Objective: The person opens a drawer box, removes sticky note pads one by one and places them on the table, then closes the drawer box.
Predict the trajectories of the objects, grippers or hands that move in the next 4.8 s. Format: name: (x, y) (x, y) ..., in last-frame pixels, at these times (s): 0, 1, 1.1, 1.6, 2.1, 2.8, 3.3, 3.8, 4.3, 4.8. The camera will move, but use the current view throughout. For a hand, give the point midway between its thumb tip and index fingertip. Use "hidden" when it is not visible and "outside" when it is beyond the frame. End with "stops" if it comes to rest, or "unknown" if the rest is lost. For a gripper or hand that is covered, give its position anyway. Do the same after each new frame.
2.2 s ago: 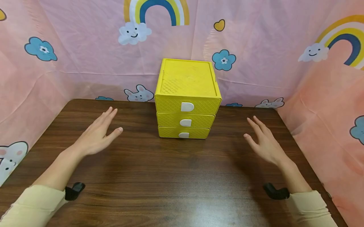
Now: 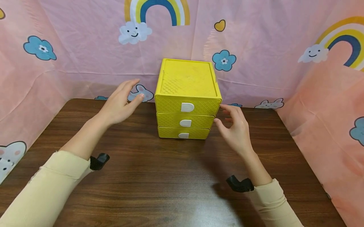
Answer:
left hand: (136, 87) (152, 76) (153, 75) (157, 75) stops
right hand: (212, 113) (197, 111) (194, 111) (188, 110) (184, 108) (185, 105) (185, 105) (184, 106) (184, 109) (184, 113)

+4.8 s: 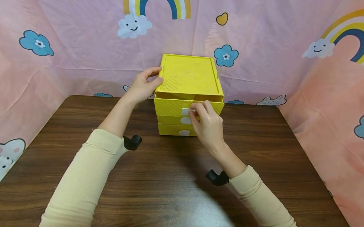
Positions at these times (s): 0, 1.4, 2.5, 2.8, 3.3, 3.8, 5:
yellow plastic drawer: (188, 106) (189, 111) (189, 115) (189, 117) (190, 119) (189, 123) (189, 129)
right hand: (184, 110) (186, 119) (186, 128) (186, 130) (187, 134) (187, 140) (187, 155)

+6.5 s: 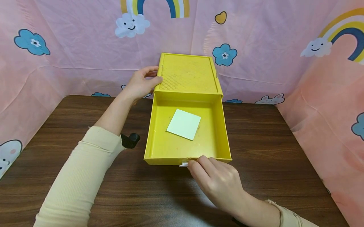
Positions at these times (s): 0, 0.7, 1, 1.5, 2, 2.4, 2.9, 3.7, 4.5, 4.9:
right hand: (186, 164) (185, 166) (182, 168) (184, 168) (186, 165) (189, 160) (191, 152) (183, 139) (175, 123) (173, 121)

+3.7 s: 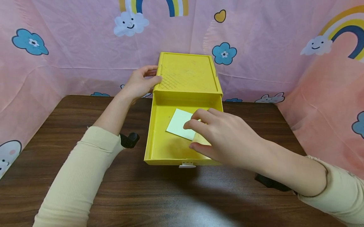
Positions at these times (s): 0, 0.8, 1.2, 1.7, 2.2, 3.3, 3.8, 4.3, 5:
right hand: (183, 138) (174, 123) (173, 120) (173, 120) (176, 120) (180, 126) (183, 128) (183, 125) (185, 122)

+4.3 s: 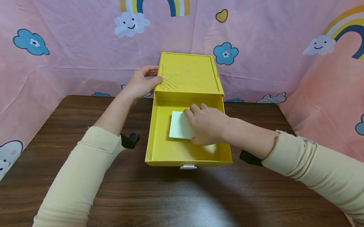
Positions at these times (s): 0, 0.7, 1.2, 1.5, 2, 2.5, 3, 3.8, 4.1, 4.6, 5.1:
pale green sticky note pad: (185, 125) (189, 124) (194, 120) (200, 116) (219, 110) (235, 109) (242, 112) (239, 118) (235, 124) (232, 132) (232, 137)
right hand: (184, 126) (186, 123) (191, 121) (199, 118) (217, 112) (231, 112) (239, 114) (235, 120) (231, 125) (226, 133) (222, 137)

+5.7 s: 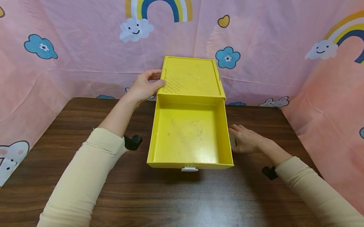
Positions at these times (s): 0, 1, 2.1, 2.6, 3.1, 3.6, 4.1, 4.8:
right hand: (221, 140) (217, 144) (218, 144) (218, 141) (221, 136) (222, 134) (224, 128) (227, 123)

